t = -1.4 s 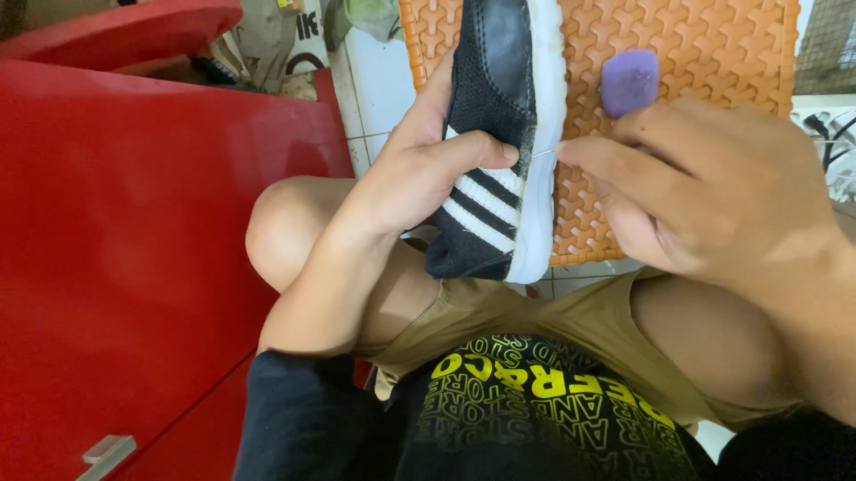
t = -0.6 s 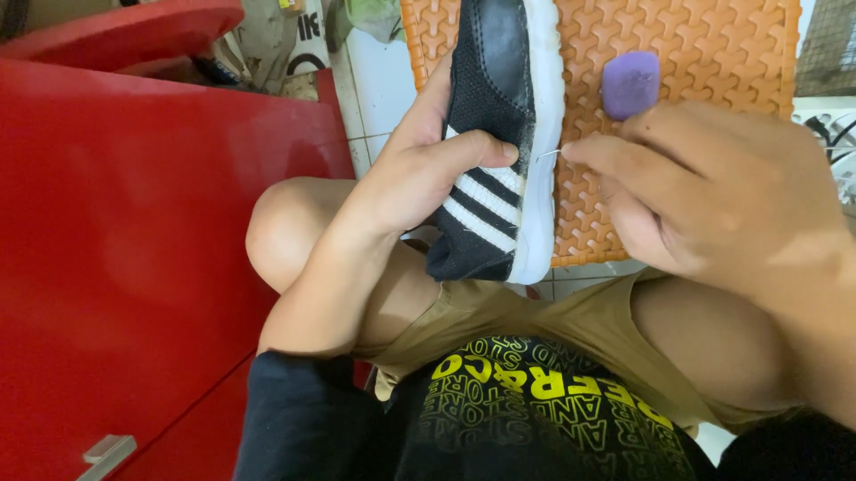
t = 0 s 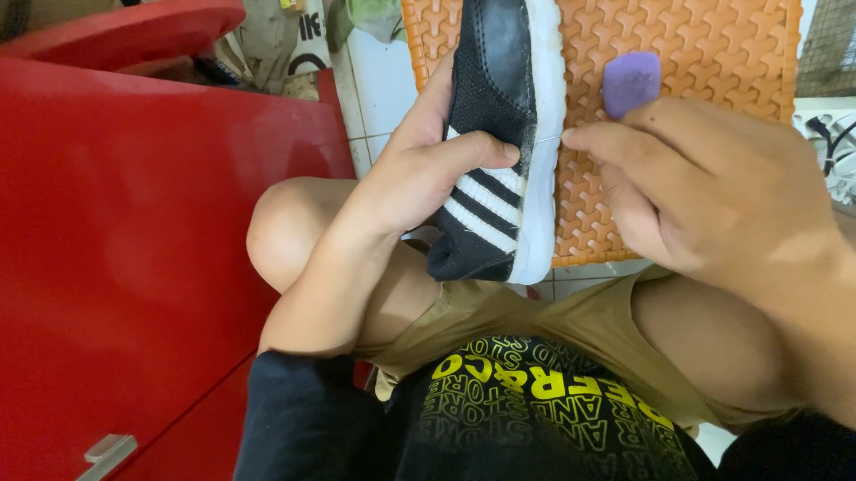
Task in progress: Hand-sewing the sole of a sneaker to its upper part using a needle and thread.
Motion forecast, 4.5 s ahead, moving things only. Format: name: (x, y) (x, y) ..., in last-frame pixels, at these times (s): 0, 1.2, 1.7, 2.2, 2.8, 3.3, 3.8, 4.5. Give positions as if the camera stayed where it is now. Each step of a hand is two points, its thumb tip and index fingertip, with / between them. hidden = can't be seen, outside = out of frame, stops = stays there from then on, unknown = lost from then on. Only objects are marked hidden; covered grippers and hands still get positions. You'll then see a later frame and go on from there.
hooked sewing needle with white handle: (556, 138) (547, 152) (547, 154) (550, 154) (546, 155) (550, 152) (552, 149) (566, 162)
right hand: (615, 148)/(580, 142) (603, 155)/(569, 150) (605, 156)/(567, 154) (605, 153)/(572, 154) (604, 155)/(572, 155) (604, 150)/(575, 148) (603, 157)/(571, 150) (572, 161)/(569, 145)

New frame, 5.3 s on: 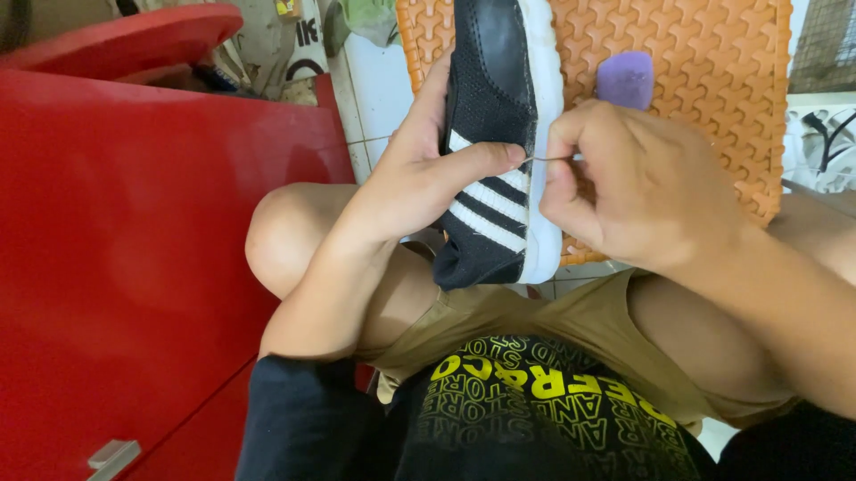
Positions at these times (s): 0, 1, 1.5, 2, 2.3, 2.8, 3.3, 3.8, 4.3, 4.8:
black sneaker with white stripes: (500, 136) (504, 136) (503, 130) (506, 127) (506, 130) (499, 114) (508, 117) (558, 83) (534, 85) (540, 82)
hooked sewing needle with white handle: (559, 159) (566, 172) (603, 165) (623, 124) (673, 97) (607, 112) (592, 118) (591, 115) (579, 125) (561, 133)
left hand: (517, 151)/(497, 47) (526, 156)/(482, 44) (526, 144)/(470, 30) (519, 140)/(489, 38) (521, 157)/(492, 29) (519, 127)/outside (511, 167)/(425, 207) (538, 155)/(498, 164) (506, 120)/(485, 136) (510, 128)/(463, 160)
right hand: (564, 161)/(570, 149) (563, 170)/(566, 166) (578, 158)/(566, 141) (558, 147)/(603, 68) (615, 89)/(647, 50) (565, 146)/(582, 62) (628, 120)/(613, 104) (632, 108)/(617, 98) (635, 113)/(601, 115) (638, 125)/(578, 129)

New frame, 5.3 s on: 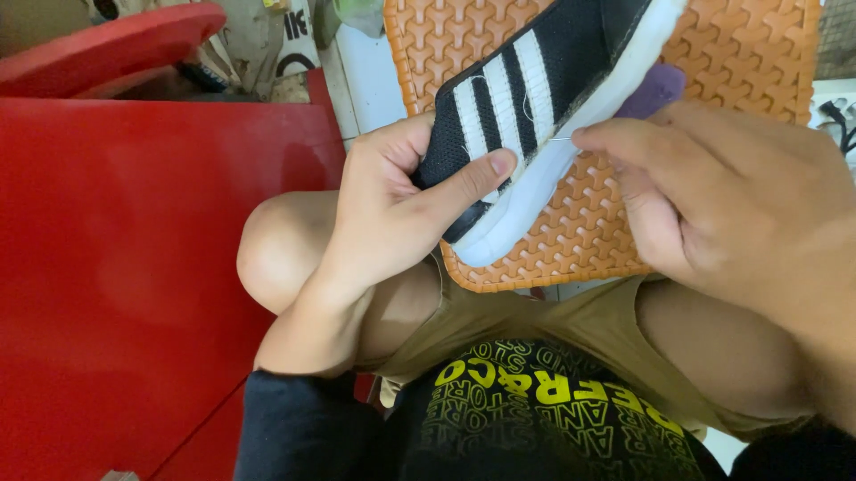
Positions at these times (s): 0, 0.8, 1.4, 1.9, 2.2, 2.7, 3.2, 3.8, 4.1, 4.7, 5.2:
hooked sewing needle with white handle: (566, 139) (552, 146) (553, 150) (555, 147) (587, 157) (558, 145) (558, 144) (556, 145) (573, 160) (560, 143) (593, 149)
right hand: (644, 142)/(589, 135) (626, 154)/(576, 144) (620, 157)/(576, 144) (625, 152)/(577, 143) (615, 168)/(580, 144) (620, 155)/(576, 143) (612, 164)/(577, 147) (616, 161)/(574, 144) (598, 175)/(572, 155) (617, 157)/(583, 139) (616, 160)/(589, 146)

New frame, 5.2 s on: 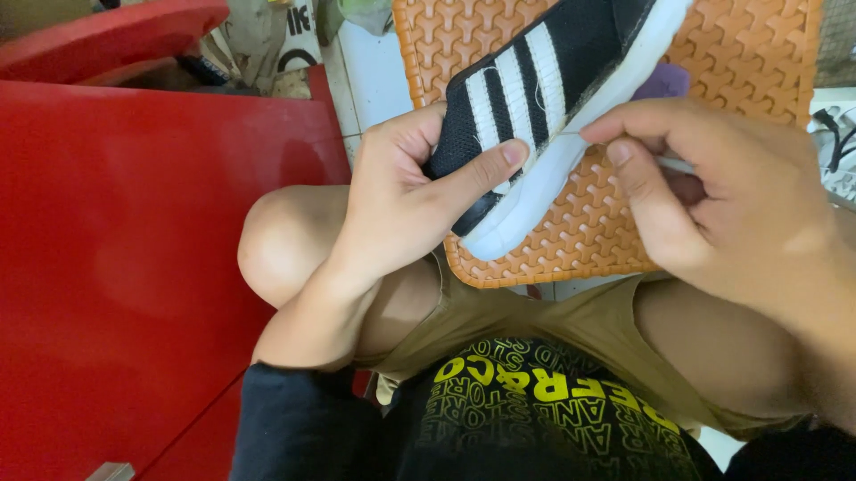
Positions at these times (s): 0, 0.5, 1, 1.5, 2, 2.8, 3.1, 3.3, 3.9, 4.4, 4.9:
hooked sewing needle with white handle: (599, 144) (594, 148) (594, 154) (594, 151) (597, 145) (597, 157) (600, 150) (594, 150) (576, 143) stops

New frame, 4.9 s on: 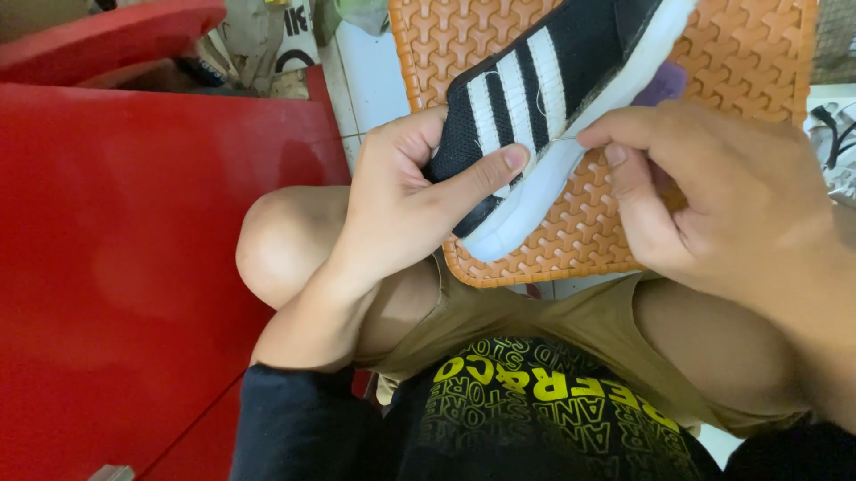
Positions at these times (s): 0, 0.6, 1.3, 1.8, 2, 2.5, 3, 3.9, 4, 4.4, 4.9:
black sneaker with white stripes: (551, 108) (554, 110) (554, 108) (554, 108) (553, 107) (553, 108) (550, 104) (574, 125) (573, 122) (562, 118) (557, 122)
hooked sewing needle with white handle: (574, 139) (570, 144) (568, 146) (569, 144) (577, 139) (566, 148) (569, 149) (599, 174) (608, 168) (589, 148) (574, 170)
left hand: (518, 157)/(446, 184) (521, 160)/(458, 184) (521, 156)/(454, 184) (522, 157)/(458, 186) (522, 156)/(459, 183) (523, 156)/(450, 183) (515, 147)/(471, 183) (529, 206)/(533, 187) (529, 203)/(533, 175) (530, 164)/(472, 202) (528, 178)/(459, 221)
right hand: (632, 144)/(597, 129) (632, 149)/(590, 142) (637, 143)/(596, 138) (639, 141)/(593, 145) (640, 144)/(598, 142) (645, 143)/(592, 145) (643, 134)/(596, 138) (641, 152)/(619, 158) (640, 156)/(622, 156) (630, 152)/(608, 140) (642, 171)/(597, 165)

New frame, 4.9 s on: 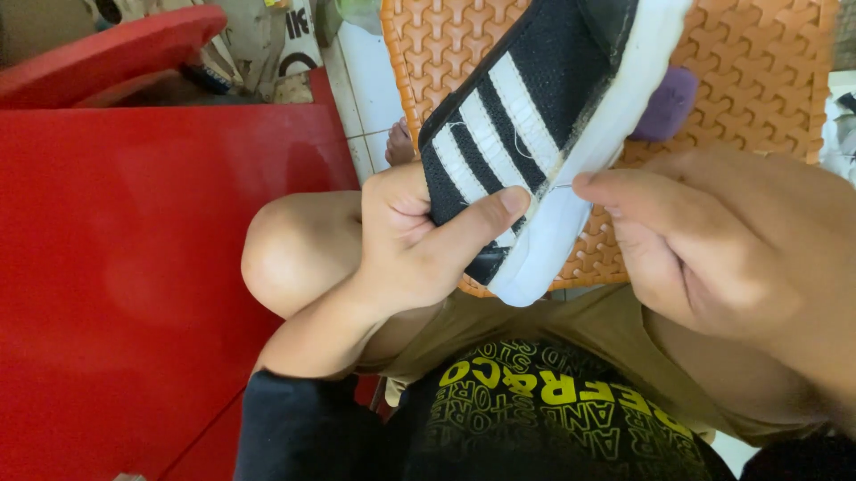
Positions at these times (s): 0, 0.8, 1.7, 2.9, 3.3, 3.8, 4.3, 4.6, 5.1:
black sneaker with white stripes: (546, 140) (544, 139) (540, 138) (530, 134) stops
hooked sewing needle with white handle: (567, 186) (561, 189) (588, 196) (556, 187) (554, 186) stops
right hand: (638, 186)/(590, 182) (623, 186)/(583, 182) (597, 196)/(580, 188) (619, 184)/(571, 185) (615, 185)/(572, 181) (605, 185)/(570, 184) (620, 170)/(572, 175) (612, 164)/(570, 178) (616, 173)/(570, 181)

